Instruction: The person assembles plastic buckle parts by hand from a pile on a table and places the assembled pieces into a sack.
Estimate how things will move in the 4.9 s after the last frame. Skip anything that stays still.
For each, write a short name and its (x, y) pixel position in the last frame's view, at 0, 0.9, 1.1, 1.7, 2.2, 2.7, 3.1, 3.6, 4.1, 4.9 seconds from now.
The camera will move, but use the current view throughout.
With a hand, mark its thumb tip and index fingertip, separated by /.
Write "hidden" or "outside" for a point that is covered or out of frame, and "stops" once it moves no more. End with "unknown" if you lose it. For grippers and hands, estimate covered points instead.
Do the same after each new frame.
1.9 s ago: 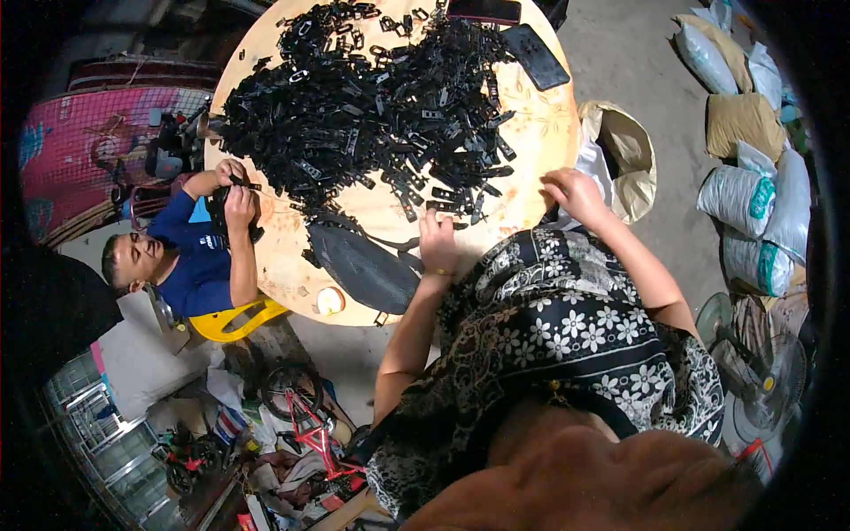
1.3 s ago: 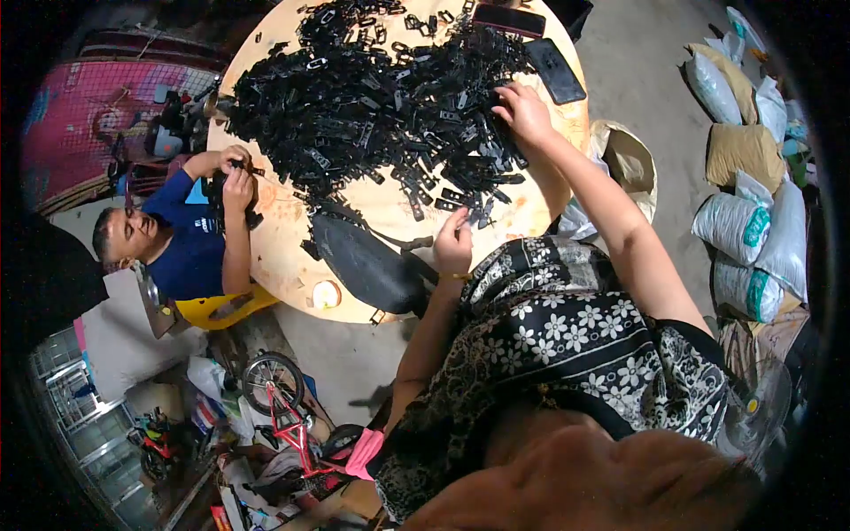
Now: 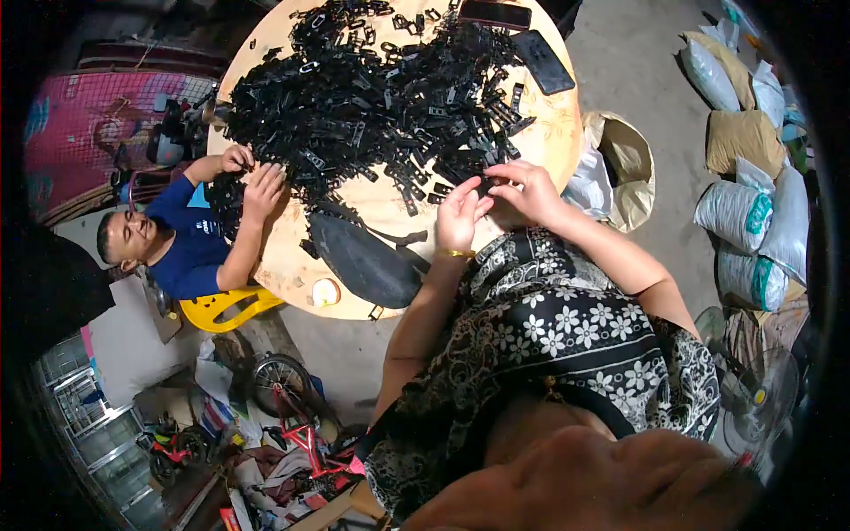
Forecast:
black plastic buckle strip: (481, 190) (480, 202) (481, 214) (486, 222) (494, 224) (461, 206) (471, 210) (469, 215) (482, 219) hidden
black plastic buckle frame: hidden hidden hidden hidden hidden (462, 193) (480, 195) (479, 208) (487, 214) hidden
small black buckle insert: (493, 181) (486, 196) hidden hidden hidden hidden hidden hidden hidden hidden
left hand: (473, 191)/(476, 180) (474, 206)/(477, 193) (483, 220)/(483, 204) (466, 228)/(472, 220) (476, 226)/(483, 218) (450, 208)/(449, 194) (459, 218)/(462, 204) (475, 216)/(465, 201) (480, 222)/(474, 204) (453, 217)/(449, 204)
right hand: (497, 187)/(490, 170) (496, 211)/(490, 194) (496, 226)/(486, 211) (484, 140)/(475, 126) (474, 165)/(469, 149) (476, 216)/(485, 202) (484, 200)/(479, 185) (481, 202)/(487, 195) (498, 215)/(494, 201) (516, 170)/(519, 166)

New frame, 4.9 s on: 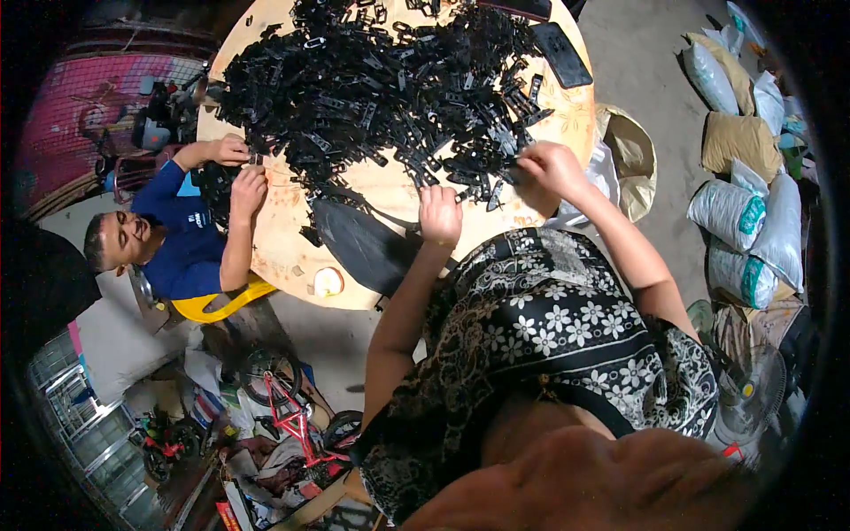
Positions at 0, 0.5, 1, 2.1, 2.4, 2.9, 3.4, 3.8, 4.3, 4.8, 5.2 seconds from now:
black plastic buckle strip: (421, 186) (457, 205) (467, 201) (450, 201) (453, 201) (468, 213) (475, 215) (533, 222) hidden hidden hidden
black plastic buckle strip: hidden hidden hidden hidden (422, 190) (422, 190) (422, 190) (422, 190) (418, 193) (454, 200) (469, 198)
black plastic buckle frame: hidden hidden hidden (440, 120) (456, 192) (471, 207) (481, 207) (537, 217) hidden hidden hidden
small black buckle insert: hidden (449, 126) (474, 194) hidden hidden hidden hidden hidden hidden hidden hidden
left hand: (455, 203)/(452, 191) (438, 194)/(451, 193) (455, 189)/(465, 186) (436, 203)/(445, 191) (444, 200)/(452, 190) (460, 206)/(467, 194) (476, 214)/(467, 189) (475, 202)/(461, 187) (424, 196)/(414, 184) (443, 203)/(443, 191) (457, 200)/(459, 189)
right hand: (523, 163)/(526, 158) (459, 127)/(449, 119) (493, 192)/(485, 191) (462, 141)/(456, 128) (482, 202)/(468, 193) (494, 217)/(482, 210) (493, 213)/(483, 200) (554, 217)/(544, 209) (485, 161)/(478, 154) (474, 108)/(467, 102) (474, 117)/(465, 97)

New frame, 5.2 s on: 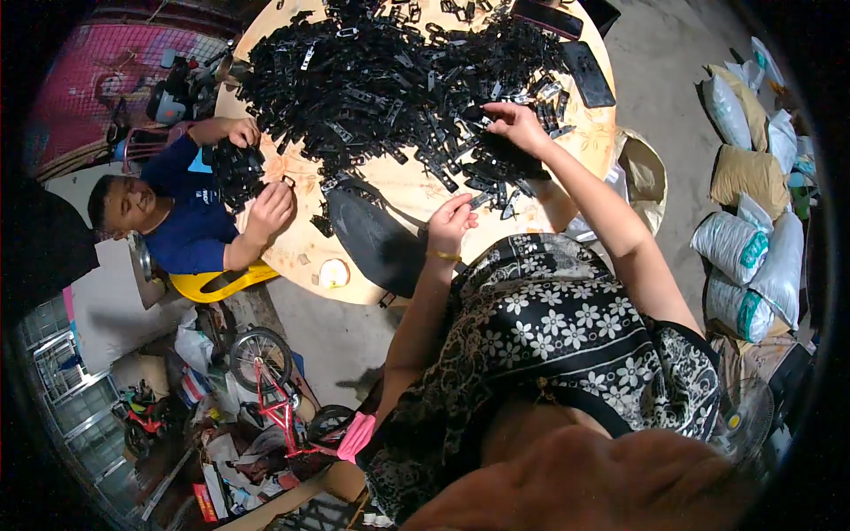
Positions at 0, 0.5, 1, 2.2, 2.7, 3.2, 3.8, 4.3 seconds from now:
black plastic buckle strip: (478, 200) (472, 190) (471, 197) (462, 203) (458, 195) (490, 205) (517, 218) hidden
black plastic buckle frame: hidden hidden hidden hidden (454, 142) (501, 206) (522, 218) hidden
small black buckle insert: (486, 119) (477, 186) (477, 193) hidden hidden hidden hidden hidden
left hand: (467, 205)/(469, 195) (465, 194)/(464, 177) (475, 203)/(469, 186) (450, 209)/(456, 197) (442, 204)/(449, 191) (474, 208)/(472, 194) (513, 225)/(512, 204) (447, 189)/(446, 185)
right hand: (490, 127)/(483, 108) (488, 191)/(478, 180) (486, 193)/(482, 189) (467, 154)/(471, 154) (467, 160)/(456, 142) (498, 215)/(487, 201) (532, 227)/(538, 232) (576, 188)/(579, 180)

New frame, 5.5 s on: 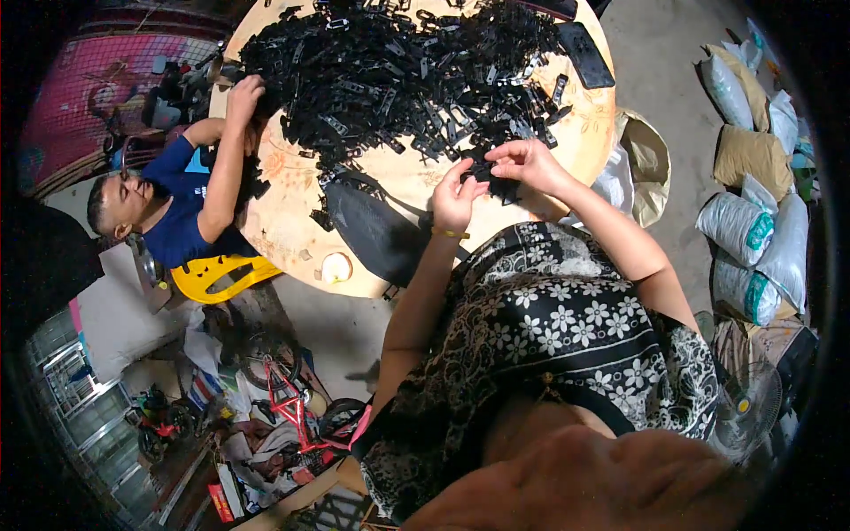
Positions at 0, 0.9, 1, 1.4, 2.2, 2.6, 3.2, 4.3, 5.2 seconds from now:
black plastic buckle strip: (475, 171) (479, 179) (480, 175) (468, 175) (457, 190) (461, 180) (468, 168) (516, 205) hidden
black plastic buckle frame: hidden hidden hidden hidden hidden (455, 120) (470, 145) (520, 202) hidden
left hand: (472, 176)/(468, 159) (477, 188)/(480, 162) (476, 186)/(481, 169) (462, 180)/(459, 164) (455, 191)/(448, 178) (447, 187)/(449, 175) (461, 174)/(464, 157) (502, 209)/(501, 190) (469, 187)/(464, 170)
right hand: (493, 170)/(487, 159) (488, 167)/(479, 160) (490, 163)/(482, 154) (495, 166)/(495, 155) (457, 131)/(471, 132) (458, 128)/(464, 118) (482, 163)/(473, 135) (531, 211)/(540, 215) (483, 158)/(483, 152)

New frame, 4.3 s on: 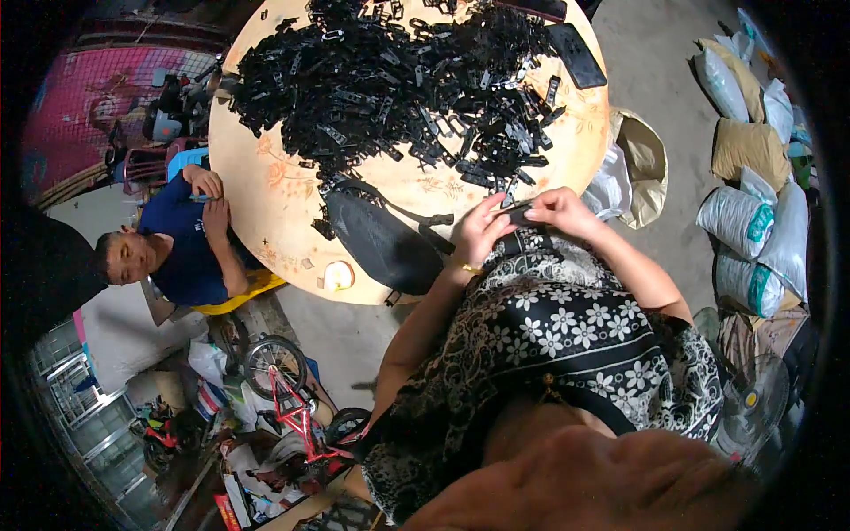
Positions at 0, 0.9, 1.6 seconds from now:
left hand: (501, 214)/(499, 195) (468, 193)/(462, 177) (472, 193)/(465, 176)
right hand: (531, 216)/(540, 219) (481, 164)/(480, 158) (488, 186)/(486, 177)

